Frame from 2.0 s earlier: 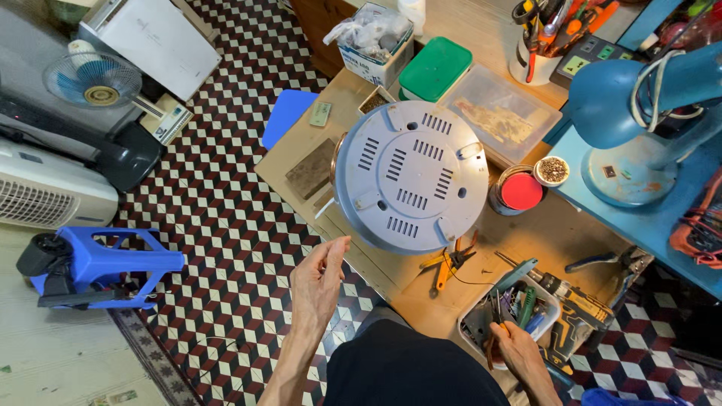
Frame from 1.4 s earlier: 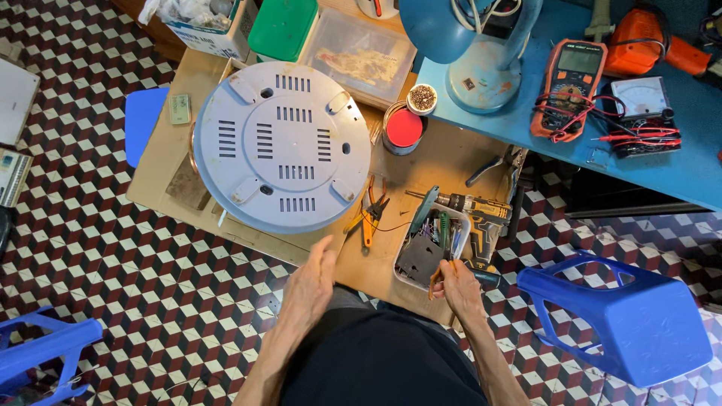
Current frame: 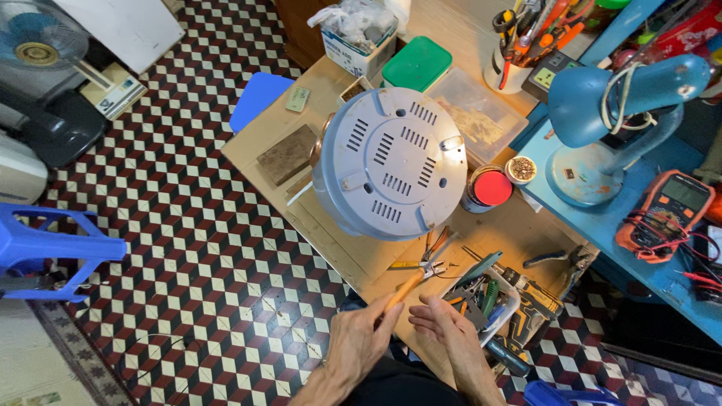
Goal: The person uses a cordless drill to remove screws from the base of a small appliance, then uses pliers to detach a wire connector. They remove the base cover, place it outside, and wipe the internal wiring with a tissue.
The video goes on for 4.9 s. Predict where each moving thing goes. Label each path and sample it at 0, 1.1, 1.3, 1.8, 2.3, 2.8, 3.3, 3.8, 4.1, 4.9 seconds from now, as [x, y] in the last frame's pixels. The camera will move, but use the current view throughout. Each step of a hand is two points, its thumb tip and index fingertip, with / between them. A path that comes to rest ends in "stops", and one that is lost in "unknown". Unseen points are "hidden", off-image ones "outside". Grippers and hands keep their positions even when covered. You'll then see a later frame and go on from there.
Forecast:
orange-handled knife: [413, 282] [341, 269] [340, 259] [304, 285] [273, 301] [262, 292] [267, 281] [271, 278] [268, 276] [273, 282]
left hand: [397, 306]/[396, 295] [296, 164]/[304, 114] [286, 163]/[297, 121] [315, 73]/[335, 68] [325, 82]/[345, 82] [357, 101]/[379, 102] [353, 108]/[375, 117] [357, 105]/[379, 114] [357, 106]/[378, 115] [351, 101]/[372, 116]
right hand: [439, 302]/[419, 304] [343, 267]/[348, 262] [329, 269]/[346, 261] [286, 291]/[313, 293] [267, 304]/[286, 300] [257, 288]/[289, 294] [261, 279]/[294, 282] [264, 278]/[295, 281] [261, 276]/[292, 279] [268, 280]/[298, 282]

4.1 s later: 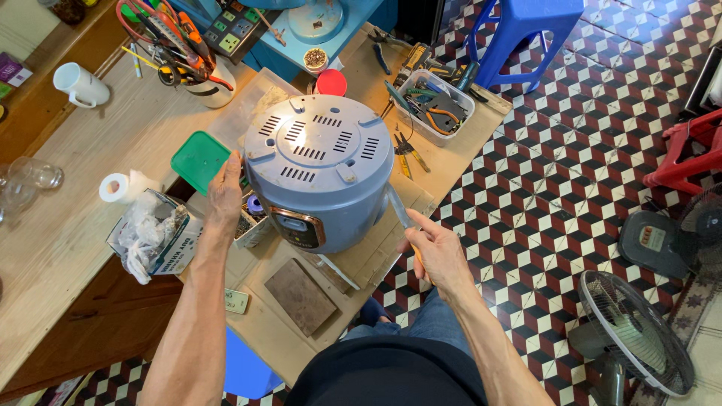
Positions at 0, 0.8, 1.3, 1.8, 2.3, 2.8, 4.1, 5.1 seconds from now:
round grey-blue vented base cover: [319, 144] [319, 144] [319, 144] [313, 133] [317, 122] [312, 123] [302, 55] [385, 46]
orange-handled knife: [408, 230] [413, 224] [405, 228] [385, 238] [384, 225] [391, 227] [371, 15] [462, 25]
left hand: [231, 156]/[238, 154] [227, 154]/[241, 152] [238, 164]/[238, 153] [236, 165]/[235, 151] [284, 193]/[263, 151] [269, 177]/[260, 146] [349, 171]/[332, 164] [376, 137]/[362, 134]
right hand: [410, 231]/[407, 211] [412, 223]/[408, 205] [406, 223]/[400, 204] [388, 234]/[375, 214] [385, 222]/[371, 200] [394, 225]/[384, 207] [370, 23]/outside [443, 23]/[452, 19]

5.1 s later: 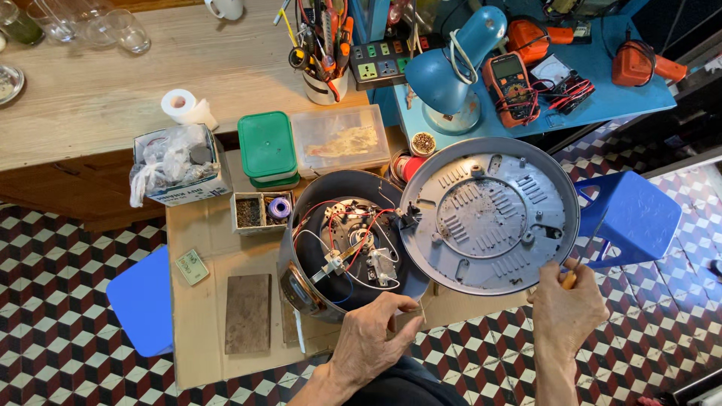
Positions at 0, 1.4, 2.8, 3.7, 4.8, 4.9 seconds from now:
round grey-blue vented base cover: [489, 215] [476, 206] [475, 208] [487, 185] stops
orange-handled knife: [567, 277] [588, 242] [598, 261] [596, 257] [464, 249] [464, 249]
left hand: [419, 321]/[410, 304] [405, 228]/[396, 212] [393, 228]/[389, 217] [484, 253]/[480, 240] [457, 288]/[442, 282] [449, 286]/[433, 281]
right hand: [554, 262]/[563, 261] [573, 226]/[558, 228] [587, 245]/[573, 246] [589, 247]/[567, 241] [471, 243]/[463, 223] [474, 243]/[467, 222]

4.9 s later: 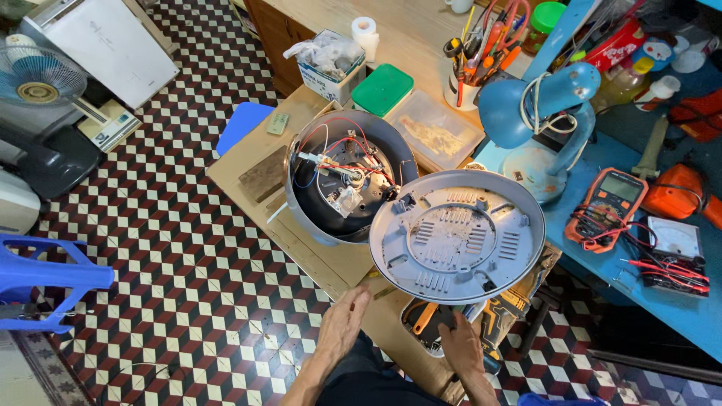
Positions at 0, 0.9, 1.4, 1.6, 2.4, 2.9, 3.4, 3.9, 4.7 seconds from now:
round grey-blue vented base cover: [457, 236] [457, 236] [457, 236] [457, 236] [457, 236] [457, 236] [455, 254] [458, 260] [458, 263]
left hand: [366, 297]/[365, 287] [361, 322]/[350, 307] [367, 320]/[356, 307] [366, 321]/[355, 308] [324, 160]/[331, 148] [313, 124]/[323, 111] [311, 112]/[321, 101] [324, 114]/[335, 103] [401, 208]/[401, 211]
right hand: [440, 319]/[458, 304] [449, 342]/[467, 318] [449, 342]/[466, 317] [450, 343]/[466, 319] [524, 396]/outside [388, 228]/[411, 235] [390, 221]/[407, 229] [411, 223]/[419, 232] [394, 220]/[406, 228]

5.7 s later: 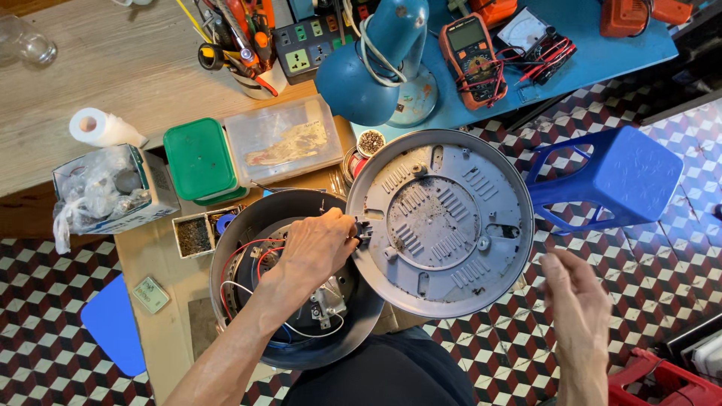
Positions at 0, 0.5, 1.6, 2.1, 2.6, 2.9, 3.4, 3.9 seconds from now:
round grey-blue vented base cover: [439, 222] [439, 220] [594, 276] outside outside outside outside outside
left hand: [354, 242]/[346, 234] [302, 239]/[294, 230] [458, 346]/[454, 328] [625, 382]/[615, 367] [703, 336]/[685, 327] outside outside outside
right hand: [548, 260]/[555, 259] [507, 274]/[500, 274] [632, 373]/[613, 357] outside outside outside outside outside

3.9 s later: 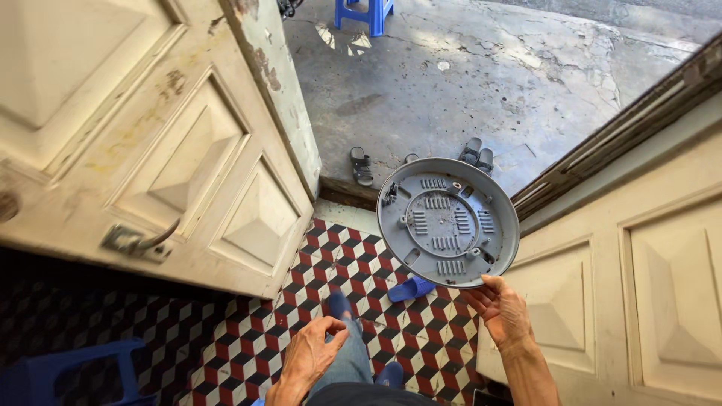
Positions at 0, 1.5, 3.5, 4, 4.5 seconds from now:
round grey-blue vented base cover: [447, 222] [383, 78] hidden hidden hidden
left hand: [345, 331]/[340, 328] [325, 176]/[321, 184] unknown
right hand: [487, 277]/[478, 277] [391, 120]/[401, 106] outside outside outside

